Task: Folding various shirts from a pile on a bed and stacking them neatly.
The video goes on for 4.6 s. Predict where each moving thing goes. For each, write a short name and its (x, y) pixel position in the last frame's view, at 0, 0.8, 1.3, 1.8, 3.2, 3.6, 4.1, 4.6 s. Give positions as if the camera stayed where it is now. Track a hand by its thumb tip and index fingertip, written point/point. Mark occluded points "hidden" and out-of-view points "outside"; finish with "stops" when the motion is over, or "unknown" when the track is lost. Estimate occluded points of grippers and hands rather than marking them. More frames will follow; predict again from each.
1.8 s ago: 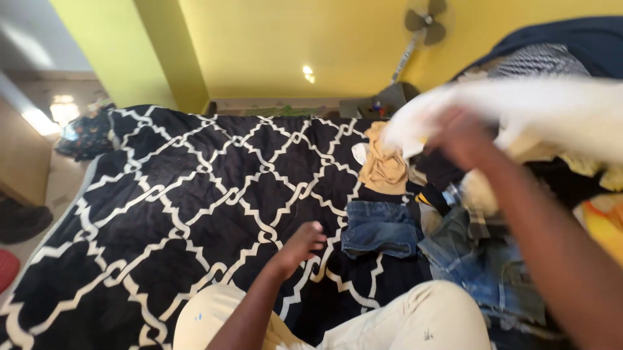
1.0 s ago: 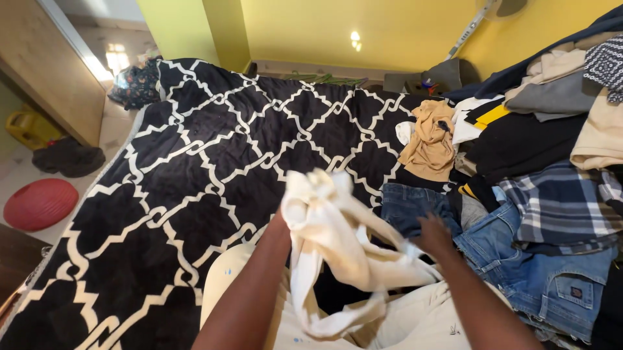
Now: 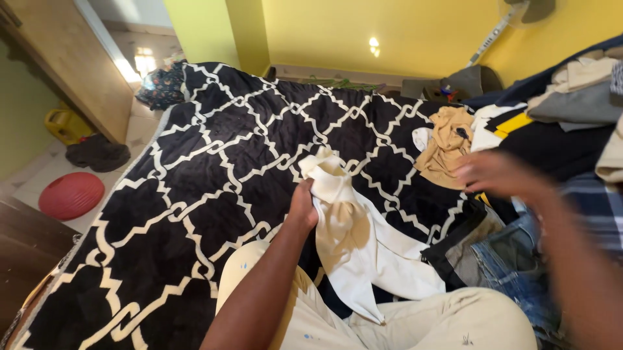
white long-sleeve shirt: (358, 236) (372, 235) (418, 217) (403, 191) (382, 152) (384, 142) (411, 109) (381, 154)
left hand: (317, 176)/(323, 170) (354, 192)/(345, 180) (354, 201)/(352, 202) (294, 124)/(297, 119) (286, 69)/(295, 65) (317, 76)/(310, 55) (357, 51)/outside (306, 45)/(306, 30)
right hand: (467, 182)/(456, 163) (399, 180)/(400, 181) (492, 134)/(500, 133) (505, 139)/(512, 133) (475, 103)/(494, 83) (507, 82)/(519, 78) (621, 32)/outside (536, 50)/(543, 45)

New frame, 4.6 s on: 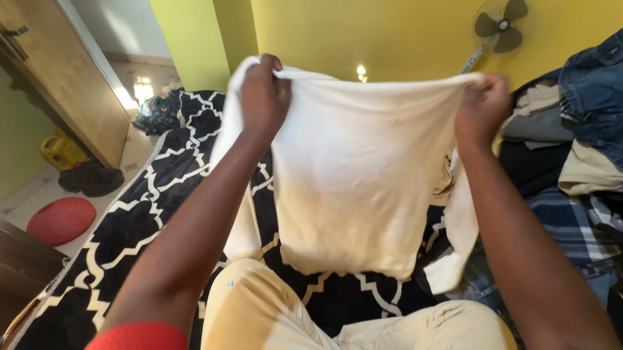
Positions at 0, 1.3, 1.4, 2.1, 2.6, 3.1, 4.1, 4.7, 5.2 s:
white long-sleeve shirt: (352, 175) (346, 203) (345, 204) (344, 201) (346, 199) (344, 199) (343, 202) (347, 201) (341, 200)
left hand: (280, 82)/(279, 70) (273, 265)/(272, 261) (284, 260)/(280, 256) (330, 264)/(325, 261) (328, 259)/(324, 253) (330, 260)/(322, 257) (281, 223)/(260, 225) (294, 218)/(277, 208) (372, 251)/(372, 251)
right hand: (479, 83)/(484, 79) (407, 287)/(404, 280) (405, 280)/(401, 275) (378, 225)/(367, 220) (376, 216)/(369, 214) (375, 225)/(377, 209) (408, 234)/(426, 229) (404, 220)/(417, 215) (398, 211)/(396, 207)

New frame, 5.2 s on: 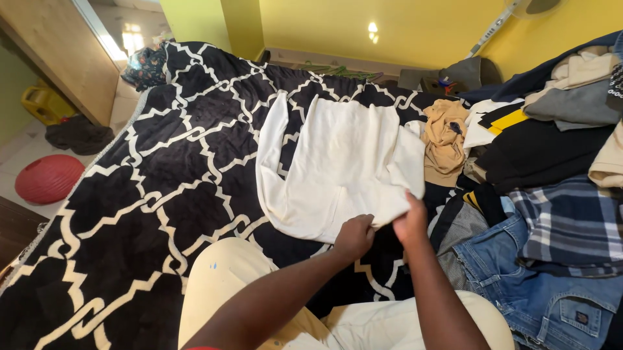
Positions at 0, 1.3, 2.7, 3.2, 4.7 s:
white long-sleeve shirt: (343, 170) (310, 170) (331, 198) (339, 200) (336, 204)
left hand: (373, 227)/(373, 227) (298, 214)/(283, 223) (341, 251)/(343, 253) (331, 195)/(328, 182) (295, 173)/(281, 180)
right hand: (405, 186)/(403, 182) (319, 185)/(319, 180) (371, 222)/(381, 221) (352, 141)/(358, 133) (364, 173)/(375, 165)

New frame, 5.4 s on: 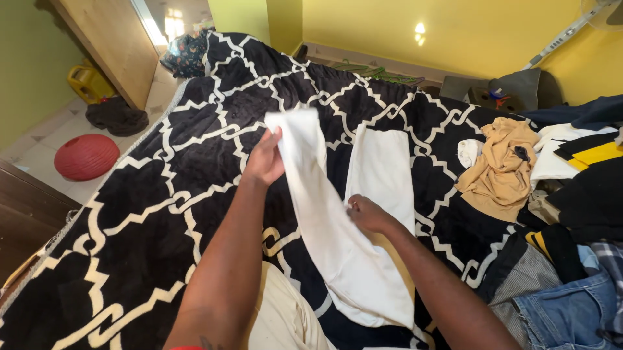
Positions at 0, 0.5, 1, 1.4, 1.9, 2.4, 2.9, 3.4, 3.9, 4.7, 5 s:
white long-sleeve shirt: (368, 238) (371, 223) (370, 221) (370, 225) (374, 229) (373, 234) (375, 233) (373, 232) (368, 214) (372, 219) (370, 215)
left hand: (281, 131)/(286, 117) (270, 125)/(257, 117) (286, 116)/(270, 101) (323, 162)/(318, 159) (314, 194)/(304, 189) (280, 201)/(264, 172) (274, 147)/(278, 146) (243, 165)/(226, 169) (248, 165)/(242, 167) (334, 211)/(339, 206) (279, 165)/(284, 163)
right hand: (349, 212)/(350, 207) (331, 226)/(341, 201) (326, 225)/(340, 201) (348, 227)/(351, 222) (365, 209)/(366, 204) (377, 208)/(376, 206) (361, 217)/(370, 214) (358, 230)/(371, 220) (324, 198)/(332, 185) (331, 223)/(332, 214) (332, 225)/(332, 213)

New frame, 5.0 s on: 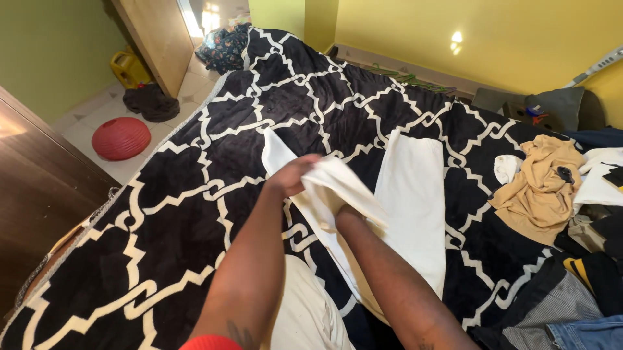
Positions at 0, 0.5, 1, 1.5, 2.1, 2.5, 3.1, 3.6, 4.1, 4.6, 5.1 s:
white long-sleeve shirt: (401, 228) (401, 231) (398, 232) (399, 233) (398, 228) (399, 228) (398, 226) (399, 231) (392, 238) (388, 236) (400, 242)
left hand: (315, 169)/(320, 167) (317, 177)/(318, 158) (303, 179)/(305, 177) (255, 164)/(250, 164) (272, 155)/(270, 158) (264, 145)/(256, 163) (260, 136)/(251, 138) (257, 131)/(253, 129) (275, 165)/(263, 165) (272, 172)/(267, 168) (286, 138)/(283, 136)
right hand: (358, 234)/(358, 222) (360, 229)/(358, 215) (359, 231)/(360, 218) (357, 229)/(360, 219) (352, 228)/(360, 220) (352, 227)/(360, 220) (351, 228)/(359, 222) (351, 228)/(359, 222) (367, 225)/(367, 211) (381, 271)/(389, 242) (362, 288)/(365, 255)

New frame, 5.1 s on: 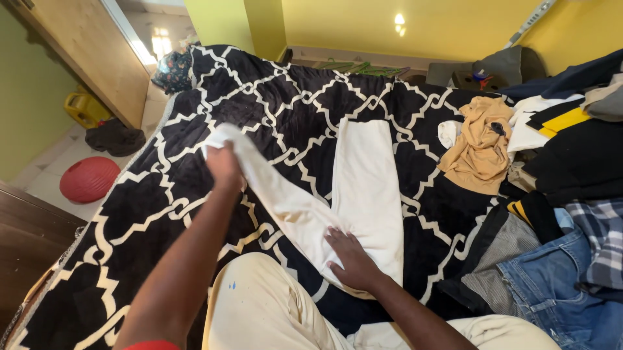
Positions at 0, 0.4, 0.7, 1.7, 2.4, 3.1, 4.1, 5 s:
white long-sleeve shirt: (352, 214) (365, 207) (366, 206) (366, 207) (360, 209) (359, 211) (365, 210) (365, 210)
left hand: (231, 143)/(229, 143) (370, 115)/(348, 85) (335, 188)/(327, 176) (343, 195)/(333, 191) (324, 219)/(326, 202) (318, 209)/(319, 211) (350, 157)/(363, 143) (349, 179)/(339, 160)
right hand: (328, 262)/(326, 233) (329, 262)/(335, 225) (334, 242)/(336, 232) (347, 236)/(347, 227) (349, 264)/(352, 246) (346, 279)/(341, 263) (357, 246)/(365, 242) (360, 257)/(368, 240)

